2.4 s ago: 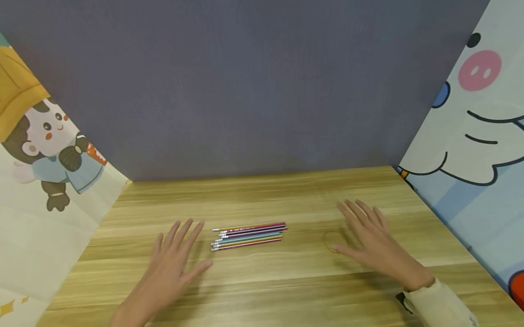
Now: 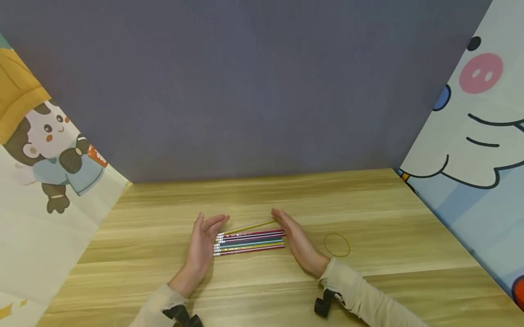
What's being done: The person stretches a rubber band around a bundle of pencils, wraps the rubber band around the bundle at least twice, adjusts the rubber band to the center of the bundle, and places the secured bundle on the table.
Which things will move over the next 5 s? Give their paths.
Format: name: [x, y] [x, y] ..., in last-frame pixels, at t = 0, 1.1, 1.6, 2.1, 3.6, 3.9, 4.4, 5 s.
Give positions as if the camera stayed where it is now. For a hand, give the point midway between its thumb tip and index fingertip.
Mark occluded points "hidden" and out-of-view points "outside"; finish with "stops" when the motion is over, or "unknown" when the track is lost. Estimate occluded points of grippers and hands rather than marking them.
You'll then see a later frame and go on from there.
bundle of colorful pencils: [250, 241] [251, 243] [250, 244] [251, 244] [253, 245] [254, 246] [253, 249] [254, 256]
left hand: [213, 217] [212, 217] [216, 219] [216, 219] [248, 250] [249, 249] [247, 252] [247, 263]
right hand: [281, 212] [284, 210] [285, 215] [279, 211] [266, 249] [265, 246] [265, 249] [269, 258]

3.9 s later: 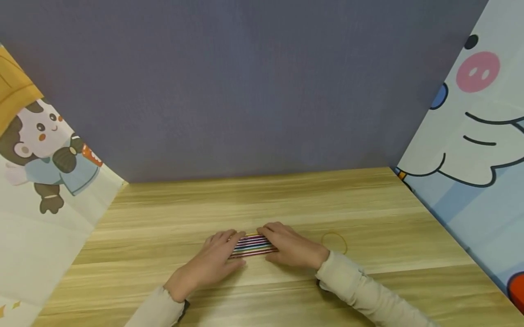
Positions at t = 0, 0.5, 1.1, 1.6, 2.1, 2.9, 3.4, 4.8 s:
bundle of colorful pencils: [251, 245] [251, 248] [252, 255] [254, 260] [257, 261] [270, 248] [276, 257] [276, 263]
left hand: [246, 249] [245, 251] [244, 262] [247, 268] [250, 271] [282, 257] [292, 262] [297, 268]
right hand: [262, 246] [262, 249] [267, 258] [268, 263] [270, 264] [280, 205] [279, 209] [275, 211]

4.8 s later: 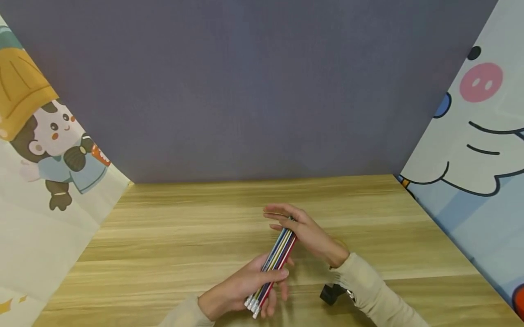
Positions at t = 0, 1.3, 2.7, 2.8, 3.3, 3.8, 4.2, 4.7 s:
bundle of colorful pencils: [273, 265] [259, 246] [266, 256] [266, 256] [266, 256] [270, 260] [275, 268] [277, 273]
yellow rubber band: [335, 250] [335, 250] [320, 221] [325, 221] [322, 219] [311, 227] [310, 231] [302, 234]
left hand: [294, 271] [278, 252] [285, 260] [285, 260] [285, 261] [288, 267] [293, 277] [297, 286]
right hand: [274, 213] [313, 227] [320, 211] [319, 210] [318, 221] [305, 227] [302, 232] [293, 235]

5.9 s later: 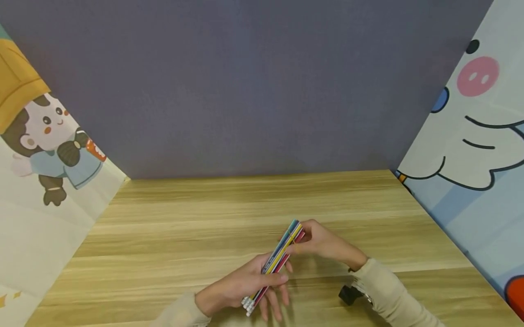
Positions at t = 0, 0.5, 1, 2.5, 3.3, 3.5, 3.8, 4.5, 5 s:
bundle of colorful pencils: [275, 265] [262, 249] [263, 245] [269, 258] [265, 262] [265, 260] [262, 253] [257, 242] [258, 237]
yellow rubber band: [292, 241] [283, 221] [284, 218] [293, 241] [286, 239] [284, 239] [281, 238] [277, 217] [280, 214]
left hand: [293, 276] [281, 256] [281, 254] [281, 271] [271, 279] [269, 274] [271, 269] [271, 254] [275, 246]
right hand: [287, 248] [293, 229] [294, 225] [293, 261] [294, 254] [293, 253] [279, 271] [283, 249] [294, 223]

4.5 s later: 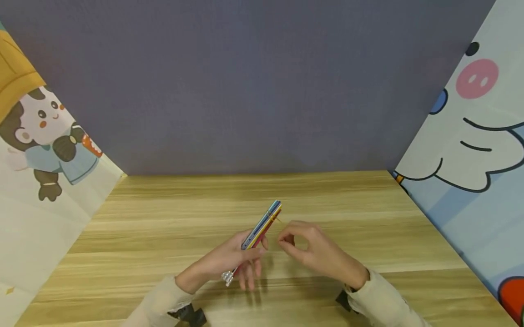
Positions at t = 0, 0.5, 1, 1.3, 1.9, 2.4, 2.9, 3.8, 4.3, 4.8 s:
bundle of colorful pencils: [254, 241] [255, 236] [266, 253] [269, 266] [266, 269] [255, 248] [254, 245] [261, 228] stops
yellow rubber band: [274, 216] [278, 213] [290, 236] [295, 251] [287, 241] [281, 232] [279, 228] [287, 225] stops
left hand: [268, 253] [272, 245] [280, 265] [278, 283] [265, 283] [253, 261] [256, 258] [241, 208] stops
right hand: [280, 248] [291, 222] [292, 254] [297, 264] [297, 265] [289, 242] [288, 221] [288, 221] [285, 229] [287, 227]

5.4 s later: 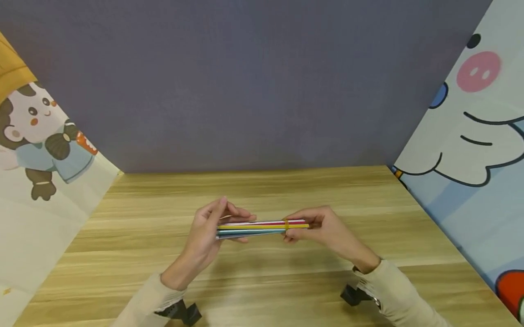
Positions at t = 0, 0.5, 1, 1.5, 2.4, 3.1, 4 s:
bundle of colorful pencils: [263, 228] [266, 237] [269, 234] [270, 235] [269, 247] [269, 247] [274, 238]
yellow rubber band: [287, 225] [286, 235] [287, 232] [287, 232] [286, 246] [285, 246] [285, 236]
left hand: [231, 208] [240, 214] [242, 216] [243, 218] [252, 225] [253, 226] [264, 237]
right hand: [289, 229] [279, 239] [283, 236] [286, 236] [275, 253] [281, 255] [290, 242]

